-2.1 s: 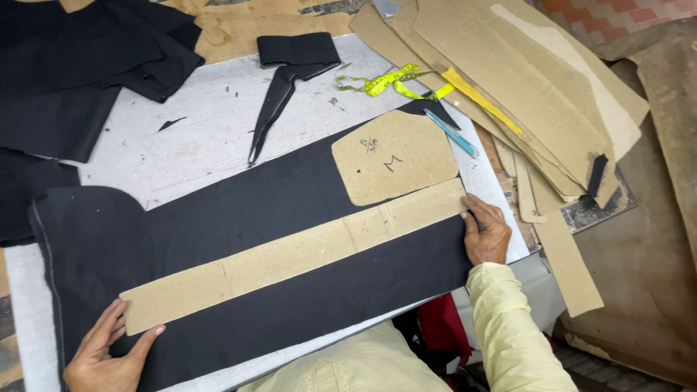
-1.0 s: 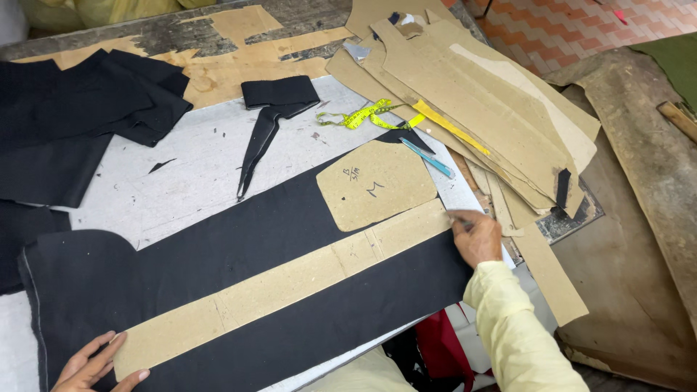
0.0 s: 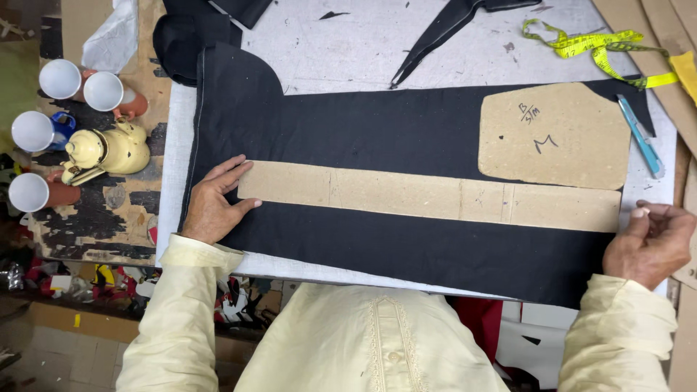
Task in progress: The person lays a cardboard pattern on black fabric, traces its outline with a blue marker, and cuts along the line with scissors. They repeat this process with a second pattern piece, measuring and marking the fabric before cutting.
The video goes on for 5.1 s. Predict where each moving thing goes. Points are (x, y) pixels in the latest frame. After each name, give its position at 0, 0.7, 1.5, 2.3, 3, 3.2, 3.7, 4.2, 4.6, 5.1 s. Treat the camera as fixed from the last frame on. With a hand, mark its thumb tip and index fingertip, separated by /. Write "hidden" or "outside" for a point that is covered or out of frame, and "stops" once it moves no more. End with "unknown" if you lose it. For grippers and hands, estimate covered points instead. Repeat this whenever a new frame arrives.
long cardboard strip: (429, 197) (410, 197) (409, 197) (409, 198) (412, 199) (444, 226) (581, 371) (473, 351) (477, 332) (474, 320)
small white chalk: (639, 212) (607, 224) (552, 208) (559, 238) (566, 269) (471, 281) hidden hidden hidden hidden
left hand: (259, 202)/(252, 164) (259, 204)/(253, 168) (259, 205)/(252, 169) (270, 206)/(250, 170) (270, 206)/(259, 170) (269, 216)/(280, 208) (361, 333)/(389, 322) (426, 264)/(445, 232) (473, 236)/(477, 201) (473, 228)/(475, 191)
right hand: (641, 218)/(643, 213) (612, 222)/(620, 220) (559, 208)/(562, 205) (502, 184)/(490, 176) (575, 268)/(570, 256) (519, 269)/(470, 251) outside/(672, 345) (446, 362)/(489, 358) (447, 339)/(485, 337) (441, 326)/(482, 330)

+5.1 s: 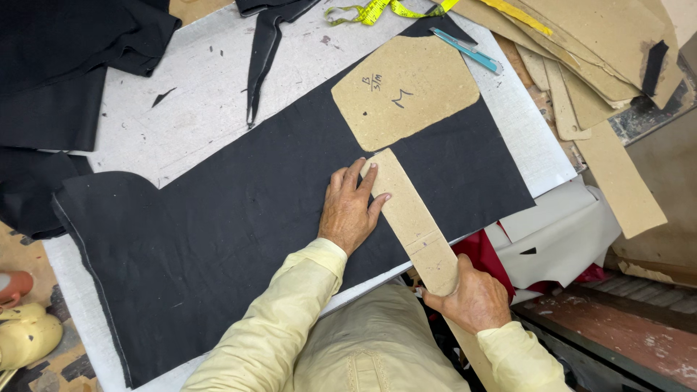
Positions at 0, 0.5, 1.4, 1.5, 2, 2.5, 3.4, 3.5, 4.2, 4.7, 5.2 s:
long cardboard strip: (441, 272) (436, 265) (436, 262) (435, 263) (438, 262) (435, 275) (316, 231) (304, 229) (284, 223) (282, 222) (277, 225)
small white chalk: hidden (473, 245) (462, 233) (461, 231) (473, 270) hidden hidden hidden hidden hidden hidden
left hand: (390, 196)/(373, 166) (408, 234)/(371, 169) (410, 234)/(372, 170) (410, 233)/(372, 169) (411, 232)/(373, 167) (411, 241)/(368, 174) (174, 309)/(181, 282) (163, 304)/(165, 276) (164, 315)/(127, 286) stops
right hand: (422, 296)/(457, 276) (491, 250)/(475, 242) (457, 222)/(448, 213) (469, 232)/(470, 215) (474, 274)/(460, 263) (467, 291)/(453, 276) (448, 170)/(458, 163) (447, 159)/(465, 155) (454, 143)/(465, 130) (447, 145)/(453, 136) (443, 148)/(448, 140)

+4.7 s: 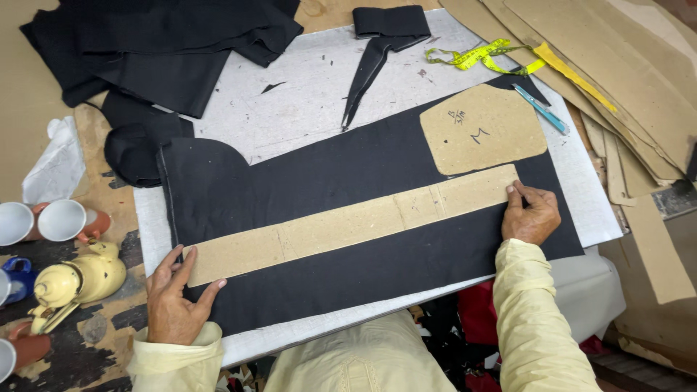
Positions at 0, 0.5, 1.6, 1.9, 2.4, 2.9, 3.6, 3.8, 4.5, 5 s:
long cardboard strip: (352, 223) (345, 225) (359, 223) (365, 217) (360, 219) (351, 220) (359, 218) (357, 220) (353, 221) (370, 216)
small white chalk: hidden hidden (339, 213) (298, 215) hidden hidden hidden hidden (413, 269) (407, 269)
left hand: (222, 285)/(194, 252) (223, 286)/(195, 255) (228, 278)/(194, 248) (228, 277)/(193, 248) (229, 277)/(194, 248) (231, 279)/(197, 251) (228, 277)/(194, 249) (231, 276)/(196, 249) (229, 277)/(195, 250) (226, 276)/(204, 241)
right hand: (509, 189)/(517, 182) (507, 191)/(513, 184) (341, 214)/(336, 213) (299, 213)/(287, 214) (263, 220)/(256, 218) (273, 225)/(258, 226) (271, 226)/(255, 224) (261, 227)/(260, 226) (414, 272)/(408, 266) (404, 266)/(392, 266)

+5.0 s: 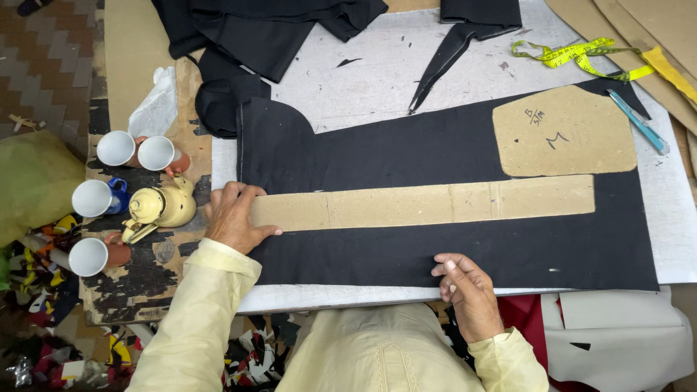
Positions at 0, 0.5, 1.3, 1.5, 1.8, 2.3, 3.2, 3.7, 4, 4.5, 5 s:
long cardboard strip: (423, 205) (445, 287) (341, 316) (323, 312) (316, 303) (317, 305) (319, 306) (318, 304) (318, 302) (321, 304) outside
small white chalk: (451, 265) hidden hidden hidden hidden hidden (345, 291) (341, 287) (343, 314) (346, 357) outside
left hand: (278, 233)/(264, 197) (275, 319)/(278, 320) (282, 263)/(286, 250) (296, 229)/(295, 207) (309, 231)/(304, 195) (307, 225)/(311, 200) (317, 260)/(312, 204) (318, 260)/(312, 204) (317, 260)/(311, 204) (313, 256)/(309, 196) (297, 295)/(308, 278)
right hand: (448, 260)/(435, 258) (548, 327)/(504, 279) (355, 316)/(345, 318) (339, 304)/(331, 308) (333, 297)/(326, 306) (344, 300)/(343, 310) (349, 293)/(348, 284) (348, 286)/(347, 281) (364, 301)/(356, 292) (344, 359)/(354, 356) outside

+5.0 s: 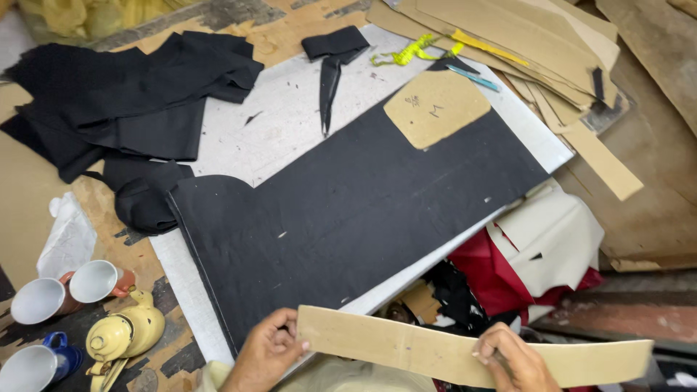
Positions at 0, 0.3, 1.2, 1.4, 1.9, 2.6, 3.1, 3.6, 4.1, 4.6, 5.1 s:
long cardboard strip: (463, 357) (503, 243) (548, 38) stops
blue utility knife: (474, 78) (474, 78) (474, 78) (474, 78) (463, 75) (517, 30) (468, 71) (430, 79) (428, 76) (440, 75) (452, 74)
small white chalk: (477, 354) (521, 241) (537, 62) hidden hidden hidden hidden hidden hidden hidden hidden
small triangular black fabric scrap: (467, 66) (467, 66) (467, 66) (467, 66) (467, 66) (497, 25) stops
left hand: (308, 339)/(309, 318) (359, 275)/(347, 253) unknown
right hand: (485, 354)/(489, 351) (531, 238)/(534, 237) (539, 60)/(540, 56) (524, 75)/(518, 72) (472, 86)/(473, 67) (513, 45)/(523, 21) (472, 75)/(466, 64) (433, 80)/(430, 74) (437, 81)/(435, 78) (459, 80)/(452, 76) (476, 73)/(465, 68)

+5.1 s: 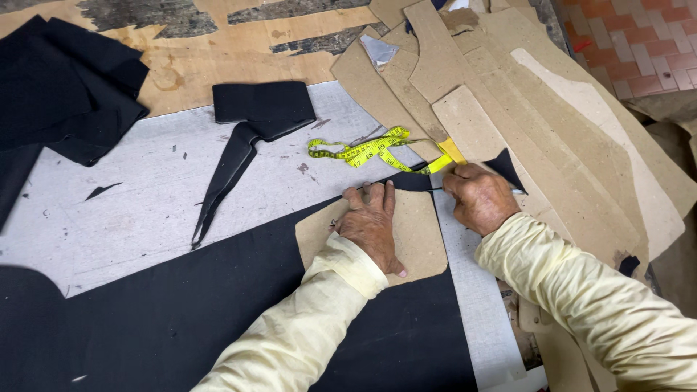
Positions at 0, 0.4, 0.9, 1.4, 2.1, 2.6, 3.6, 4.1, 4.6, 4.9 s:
cardboard pattern marked M: (376, 234) (376, 236) (374, 238) (375, 235) (367, 240) (364, 241) (361, 246) (367, 244) stops
blue utility knife: (429, 186) (445, 187) (426, 153) (476, 72) (430, 229) (363, 226) (394, 175) (415, 189) (445, 276) (444, 275)
yellow measuring tape: (374, 147) (374, 147) (375, 148) (455, 55) (446, 70) stops
left hand: (401, 281)/(386, 181) (399, 280)/(385, 180) (398, 276)/(383, 174) (403, 273)/(371, 194) (322, 267)/(317, 231) (308, 266)/(313, 242) (312, 272)/(313, 244) (313, 273)/(314, 241) (323, 307)/(312, 244) (323, 306)/(312, 244)
right hand: (461, 198)/(448, 186) (466, 197)/(449, 181) (420, 170)/(415, 141) (446, 76)/(467, 69) (418, 234)/(421, 215) (370, 239)/(353, 230) (363, 200)/(340, 195) (424, 203)/(410, 188) (428, 273)/(439, 254) (428, 271)/(438, 255)

